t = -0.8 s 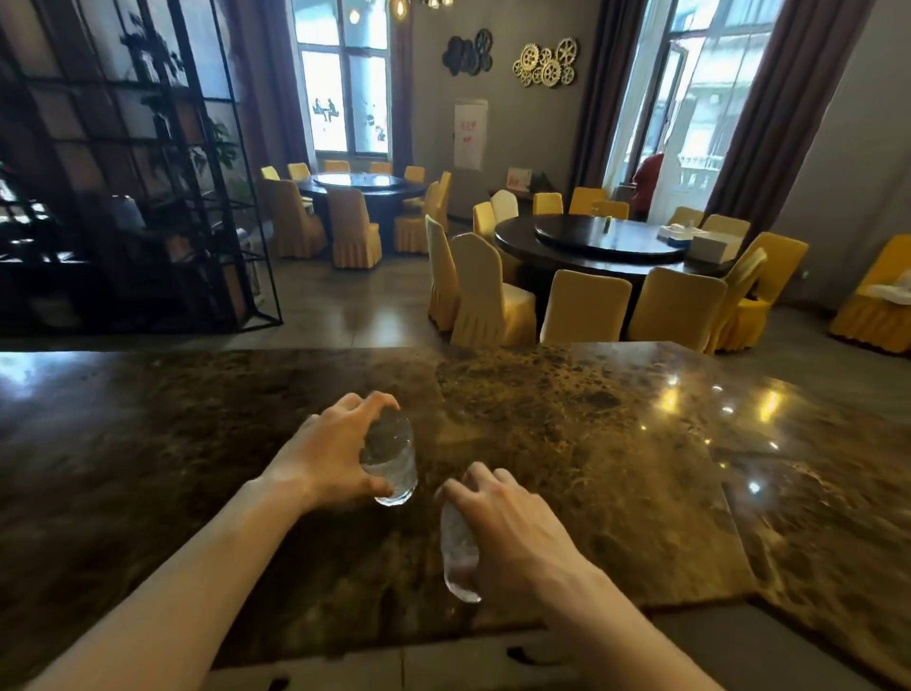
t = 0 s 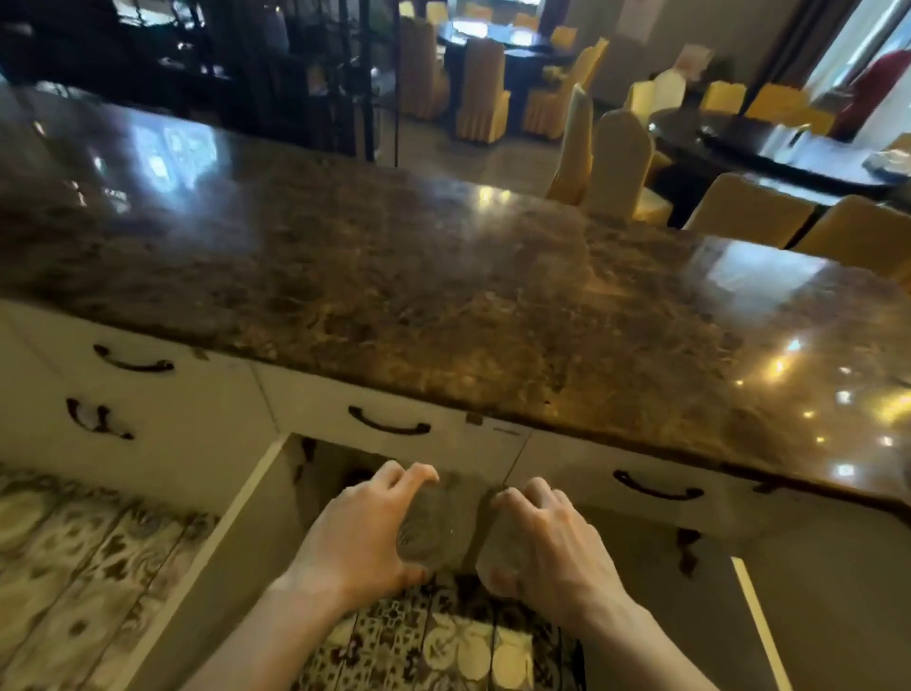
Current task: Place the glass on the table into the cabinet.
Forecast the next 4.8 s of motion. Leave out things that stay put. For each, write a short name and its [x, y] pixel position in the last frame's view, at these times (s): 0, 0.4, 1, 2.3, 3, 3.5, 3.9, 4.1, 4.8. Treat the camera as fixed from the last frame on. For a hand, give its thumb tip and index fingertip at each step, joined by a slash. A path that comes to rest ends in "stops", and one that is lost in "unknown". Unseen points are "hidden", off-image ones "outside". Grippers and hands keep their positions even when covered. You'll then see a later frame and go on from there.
clear drinking glass: [424, 524] [449, 563] [469, 556] [479, 519] stops
clear textured drinking glass: [501, 553] [505, 565] [487, 526] [469, 485] stops
left hand: [437, 573]/[444, 476] [462, 586]/[452, 532] [469, 577]/[469, 538] [475, 536]/[479, 498] [481, 521]/[477, 499] [470, 511]/[466, 489] [479, 534]/[473, 511] [483, 563]/[476, 538] [516, 635]/[510, 597]
right hand: [488, 569]/[488, 496] [502, 579]/[502, 536] [480, 533]/[485, 505] [463, 490]/[468, 463] [473, 475]/[478, 470] [481, 500]/[492, 492] [484, 525]/[494, 517] [487, 549]/[498, 545] [522, 618]/[533, 615]

